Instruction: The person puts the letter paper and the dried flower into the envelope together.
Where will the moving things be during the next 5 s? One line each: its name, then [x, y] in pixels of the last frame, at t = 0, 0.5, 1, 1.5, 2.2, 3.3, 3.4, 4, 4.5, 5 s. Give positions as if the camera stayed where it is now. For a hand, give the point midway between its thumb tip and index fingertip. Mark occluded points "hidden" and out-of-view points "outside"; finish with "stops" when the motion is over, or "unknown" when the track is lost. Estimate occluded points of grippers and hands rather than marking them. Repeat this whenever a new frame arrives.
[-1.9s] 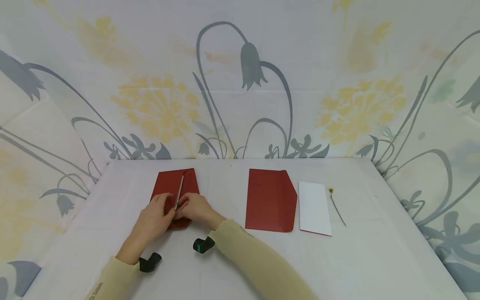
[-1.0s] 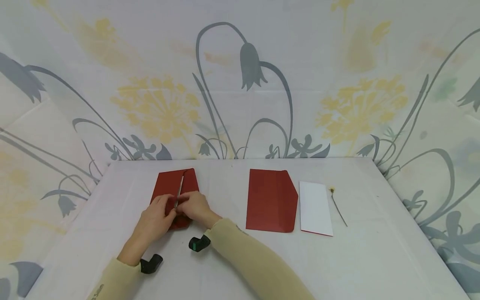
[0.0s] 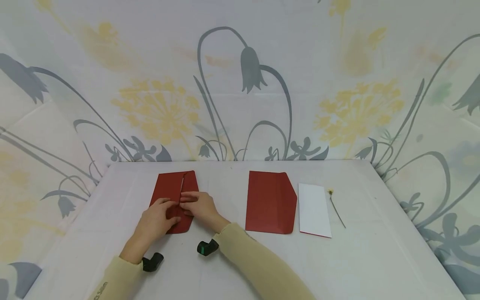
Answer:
left hand: [180, 210] [181, 210] [181, 211] [180, 210] [181, 210] [182, 208] [184, 206] [218, 205] [251, 201] [269, 203]
right hand: [183, 199] [186, 199] [199, 195] [228, 197] [294, 199] [283, 216] [283, 216] [281, 218] stops

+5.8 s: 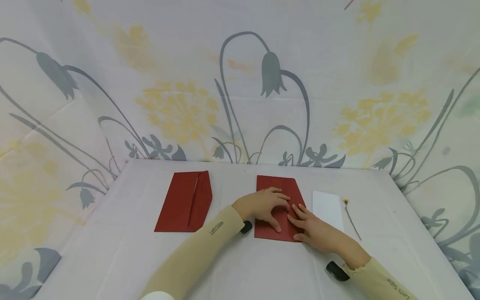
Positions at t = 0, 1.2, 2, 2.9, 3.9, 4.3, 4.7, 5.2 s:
folded white letter paper: [329, 213] [329, 213] [329, 213] [328, 218] [328, 219] [329, 217] [320, 209] [312, 199]
right hand: [292, 226] [292, 225] [323, 209] [337, 214] [336, 219] [341, 212] [331, 203] [326, 194]

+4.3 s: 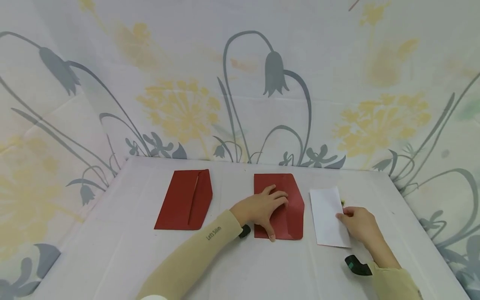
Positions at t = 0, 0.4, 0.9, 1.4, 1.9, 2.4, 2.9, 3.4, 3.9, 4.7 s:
folded white letter paper: [329, 217] [321, 209] [313, 199] [303, 204] [298, 206] [295, 204] [293, 205] stops
right hand: [341, 212] [331, 204] [326, 194] [315, 198] [307, 202] [305, 202] [300, 204] stops

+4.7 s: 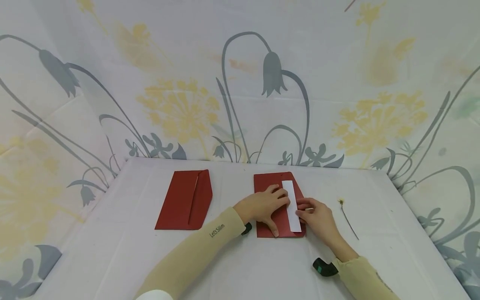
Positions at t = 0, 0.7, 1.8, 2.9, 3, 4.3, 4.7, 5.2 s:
right hand: [299, 205] [295, 209] [293, 211] [292, 213] [292, 212] [316, 210] [345, 209] [360, 218]

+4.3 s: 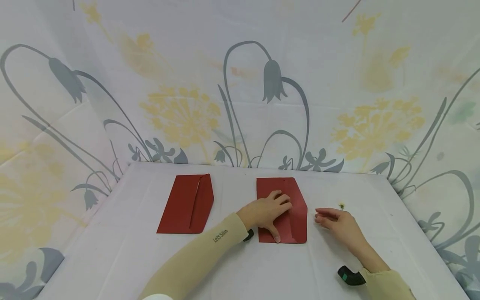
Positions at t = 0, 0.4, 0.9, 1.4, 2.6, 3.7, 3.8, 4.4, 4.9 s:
dried yellow flower: [344, 212] [344, 212] [344, 212] [347, 223] [350, 220] [317, 214] [315, 216] [307, 219] [302, 221]
right hand: [317, 214] [345, 213] [361, 222] [351, 226] [353, 224] [318, 218] [316, 220] [307, 223] [297, 217]

